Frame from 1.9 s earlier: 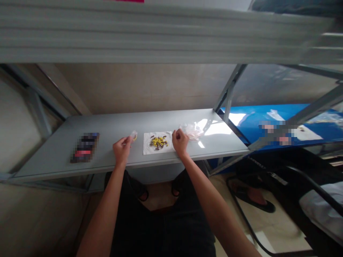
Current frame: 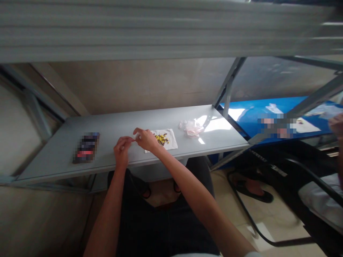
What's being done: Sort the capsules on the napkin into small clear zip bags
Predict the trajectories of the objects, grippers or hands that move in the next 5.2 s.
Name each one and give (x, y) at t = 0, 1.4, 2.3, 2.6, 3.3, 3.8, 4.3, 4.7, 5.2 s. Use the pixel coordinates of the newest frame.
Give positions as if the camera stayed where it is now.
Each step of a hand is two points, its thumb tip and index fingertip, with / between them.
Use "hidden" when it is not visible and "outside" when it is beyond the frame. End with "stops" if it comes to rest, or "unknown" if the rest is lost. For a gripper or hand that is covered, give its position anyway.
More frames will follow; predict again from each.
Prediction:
small clear zip bag: (131, 141) (149, 132) (151, 135) (152, 136) hidden hidden hidden hidden hidden
left hand: (130, 140)/(132, 140) (150, 125)/(150, 125) (153, 134)/(153, 130) (150, 134)/(150, 133) (139, 139)/(141, 138) stops
right hand: (138, 138)/(134, 133) (163, 133)/(163, 133) (165, 132)/(165, 133) (170, 128)/(170, 129) (189, 123)/(188, 120) (187, 125)/(184, 125) (198, 121)/(196, 119) (208, 112)/(207, 109) (200, 122)/(201, 121)

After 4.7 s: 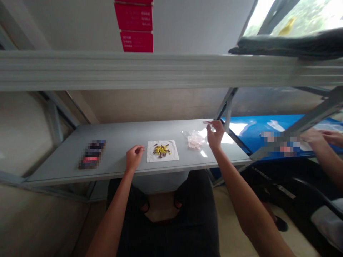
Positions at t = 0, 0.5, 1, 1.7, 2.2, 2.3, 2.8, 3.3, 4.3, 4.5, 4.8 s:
small clear zip bag: hidden hidden hidden hidden (179, 133) (159, 136) (146, 146) (148, 150) stops
left hand: (143, 149)/(144, 148) (143, 149)/(144, 148) (142, 149)/(144, 148) (142, 149)/(144, 148) (146, 149)/(143, 142) (152, 152)/(145, 139) (152, 151)/(145, 140) (153, 153)/(149, 141) (155, 154)/(150, 143) (153, 152)/(149, 143) (152, 153)/(150, 143)
right hand: (209, 127)/(208, 124) (201, 135)/(202, 134) (192, 139)/(203, 131) (189, 138)/(189, 134) (177, 132)/(175, 132) (162, 136)/(159, 137) (148, 145)/(146, 144) (152, 147)/(151, 147) (154, 148)/(154, 151) (169, 141)/(166, 142) (169, 143)/(167, 144)

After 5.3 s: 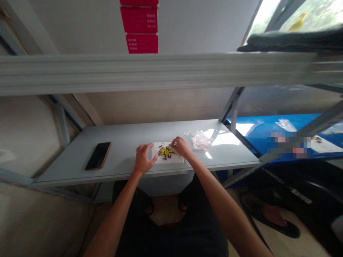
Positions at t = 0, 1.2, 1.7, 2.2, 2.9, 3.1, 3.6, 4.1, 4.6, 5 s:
left hand: (156, 154)/(154, 145) (160, 155)/(155, 145) (159, 155)/(156, 145) (158, 155)/(155, 144) (158, 155)/(153, 144) (158, 154)/(153, 144) (160, 158)/(157, 144) stops
right hand: (171, 144)/(171, 146) (164, 153)/(162, 154) (167, 148)/(163, 148) (174, 154)/(174, 155) (166, 146)/(164, 147) (179, 148)/(176, 146) (175, 152)/(173, 153) (161, 151)/(161, 152) (175, 147)/(171, 146) (172, 149)/(170, 149)

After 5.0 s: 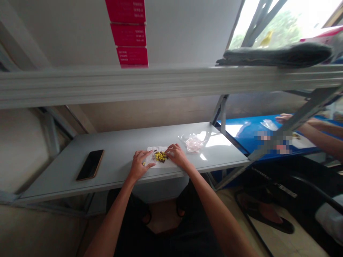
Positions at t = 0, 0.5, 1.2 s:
right hand: (167, 153)/(165, 153) (154, 157)/(153, 159) (166, 153)/(163, 153)

